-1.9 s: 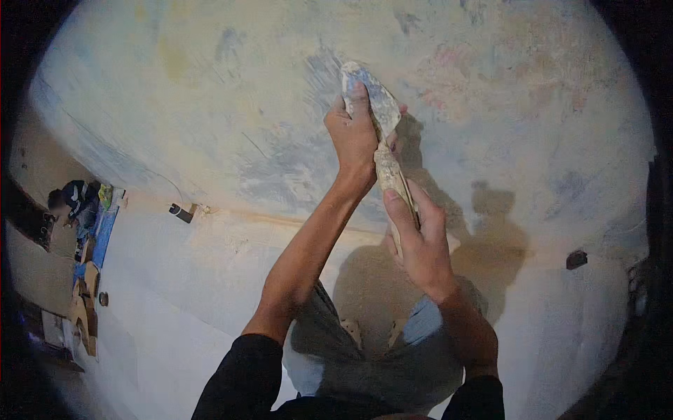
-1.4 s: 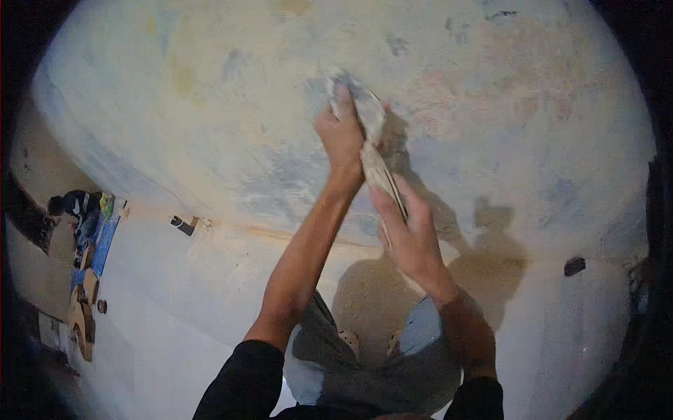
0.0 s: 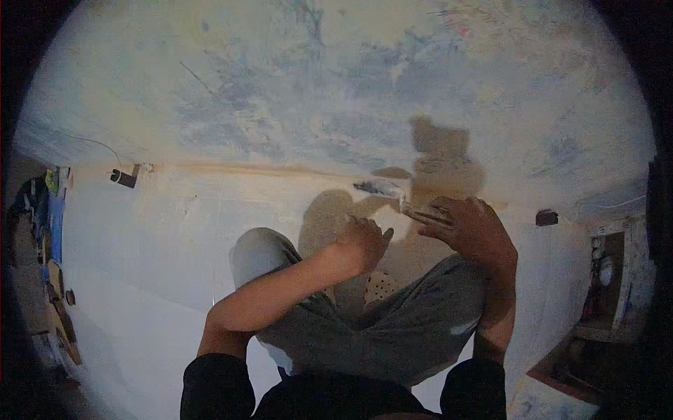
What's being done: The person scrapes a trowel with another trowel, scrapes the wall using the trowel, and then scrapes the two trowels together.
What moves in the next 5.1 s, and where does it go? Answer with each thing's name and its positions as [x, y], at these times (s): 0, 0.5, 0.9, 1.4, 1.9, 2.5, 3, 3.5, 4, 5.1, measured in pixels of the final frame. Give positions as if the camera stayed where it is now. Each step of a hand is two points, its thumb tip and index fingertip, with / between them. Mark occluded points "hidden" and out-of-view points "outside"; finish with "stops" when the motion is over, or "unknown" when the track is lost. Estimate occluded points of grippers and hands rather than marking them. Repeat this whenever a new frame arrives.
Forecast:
pointed metal trowel with wooden handle: [404, 202] [375, 192] [407, 179] [404, 162] [389, 166] [384, 166] [385, 169] [387, 168] [373, 194] [451, 182]
left hand: [374, 256]/[387, 231] [395, 282]/[405, 250] [379, 282]/[393, 245] [379, 268]/[391, 237] [371, 269]/[384, 233] [372, 266]/[384, 234] [364, 269]/[384, 233] [355, 276]/[383, 230] [365, 266]/[377, 235] [349, 261]/[357, 229]
right hand: [428, 230]/[443, 206] [420, 194]/[406, 173] [441, 188]/[432, 167] [434, 178]/[434, 154] [410, 191]/[408, 163] [406, 191]/[402, 162] [405, 191]/[404, 165] [404, 185]/[401, 164] [384, 193]/[387, 187] [486, 175]/[484, 185]

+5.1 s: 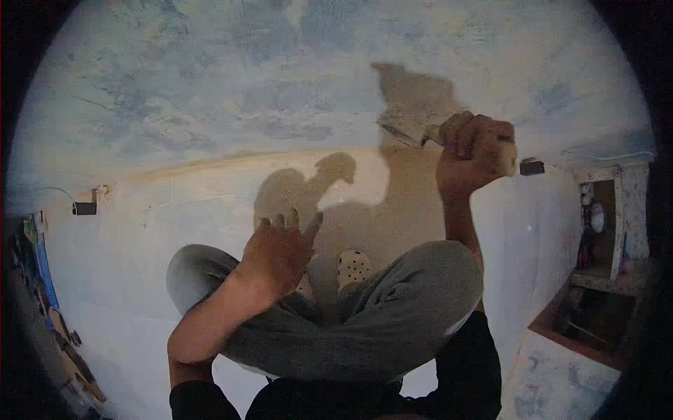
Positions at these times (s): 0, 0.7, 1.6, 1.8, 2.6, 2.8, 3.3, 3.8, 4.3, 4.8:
pointed metal trowel with wooden handle: [429, 134] [421, 125] [444, 126] [423, 123] [393, 168] [403, 179] [403, 185] [429, 156] [431, 142] [430, 132]
left hand: [311, 256]/[316, 213] [308, 255]/[316, 214] [305, 256]/[308, 216] [307, 255]/[314, 214] [365, 158]/[371, 160] [378, 157]/[387, 154] [390, 167]/[397, 165] [366, 193]/[365, 192] [359, 193]/[359, 192] [360, 191]/[362, 190]
right hand: [478, 119]/[477, 134] [454, 102]/[452, 122] [514, 123]/[503, 135] [494, 112]/[481, 126] [461, 161]/[446, 164] [476, 185]/[461, 183] [410, 196]/[408, 193] [425, 159]/[435, 143] [424, 146]/[433, 132] [416, 135]/[430, 117]

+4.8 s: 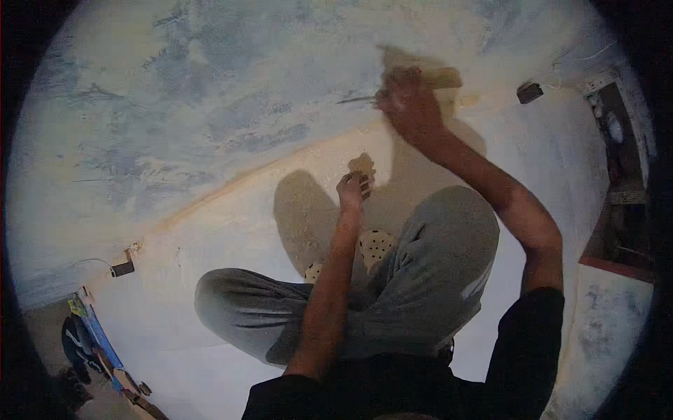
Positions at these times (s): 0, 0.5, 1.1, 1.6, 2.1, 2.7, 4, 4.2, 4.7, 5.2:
pointed metal trowel with wooden handle: [391, 92] [407, 108] [397, 107] [389, 108] [399, 98] [386, 109] [394, 112] [398, 111] [396, 112] [387, 114]
left hand: [357, 173]/[360, 172] [361, 173]/[364, 172] [362, 174]/[364, 175] [363, 168]/[366, 169] [367, 165]/[370, 166] [384, 177]/[380, 173] [400, 175]/[395, 170] [398, 176]/[393, 168] [390, 174]/[386, 168] [394, 171]/[391, 167]
right hand: [379, 101]/[385, 78] [391, 111]/[401, 92] [385, 115]/[395, 97] [381, 115]/[391, 94] [388, 104]/[397, 84] [382, 118]/[383, 102] [391, 116]/[395, 105] [394, 115]/[396, 105] [391, 118]/[397, 109] [380, 122]/[386, 114]

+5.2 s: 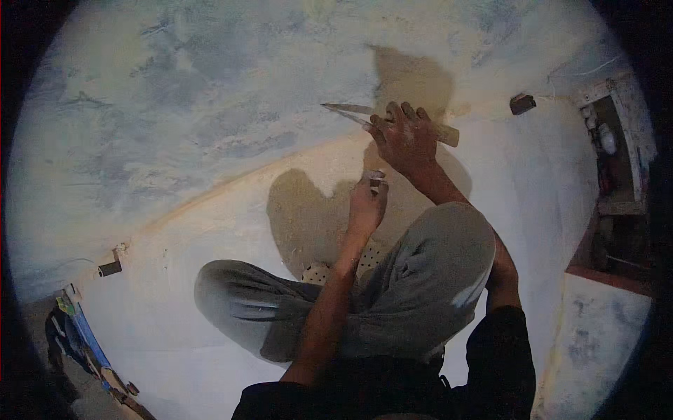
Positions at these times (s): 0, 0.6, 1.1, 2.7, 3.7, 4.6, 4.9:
pointed metal trowel with wooden handle: [381, 124] [376, 125] [384, 123] [397, 121] [383, 122] [388, 120] [382, 125]
right hand: [374, 131]/[380, 123] [368, 128]/[371, 116] [372, 128]/[378, 116] [384, 126]/[393, 118] [376, 130]/[382, 122] [379, 128]/[387, 117] [378, 130]/[385, 124]

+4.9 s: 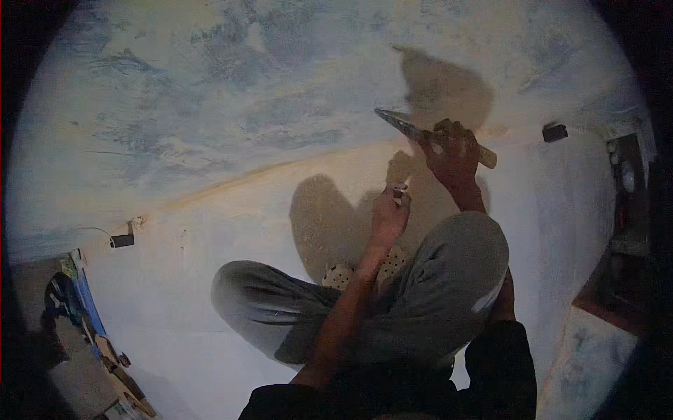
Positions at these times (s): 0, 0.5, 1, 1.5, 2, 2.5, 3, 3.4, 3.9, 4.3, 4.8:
pointed metal trowel with wooden handle: [426, 135] [421, 134] [420, 133] [413, 134] [420, 131] [413, 133] [417, 127] [406, 127] [413, 125] [405, 126] [419, 125]
left hand: [411, 193]/[406, 189] [414, 189]/[409, 182] [409, 189]/[406, 183] [408, 192]/[403, 186] [409, 191]/[403, 187] [406, 194]/[401, 188] [405, 192]/[400, 186] [407, 194]/[402, 187] [405, 193]/[400, 187] [400, 198]/[395, 189] [392, 195]/[386, 187]
right hand: [421, 140]/[428, 136] [418, 136]/[427, 132] [413, 138]/[423, 133] [404, 138]/[413, 130] [410, 138]/[422, 128] [402, 137]/[415, 127] [403, 134]/[415, 123] [393, 135]/[406, 126] [395, 132]/[410, 122] [387, 129]/[403, 121] [401, 133]/[424, 125]

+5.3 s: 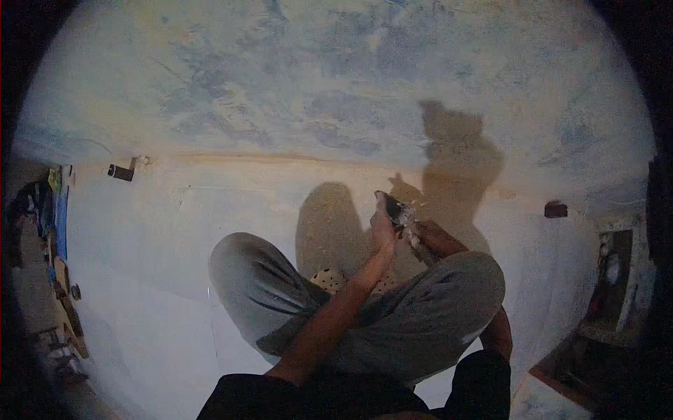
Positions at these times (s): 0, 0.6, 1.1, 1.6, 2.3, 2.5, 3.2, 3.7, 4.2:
pointed metal trowel with wooden handle: [408, 225] [378, 202] [372, 196] [145, 277] [157, 409] [235, 401] [482, 211] stops
left hand: [381, 200]/[395, 208] [367, 187]/[371, 194] [347, 178]/[351, 180] [78, 311]/[77, 274] unknown
right hand: [409, 223]/[407, 239] [431, 219]/[432, 222] [437, 170]/[439, 169] [262, 283]/[223, 218] [250, 385]/[204, 345] [362, 370]/[342, 340] [484, 249]/[486, 229] [492, 254]/[498, 227] [489, 259]/[492, 229]

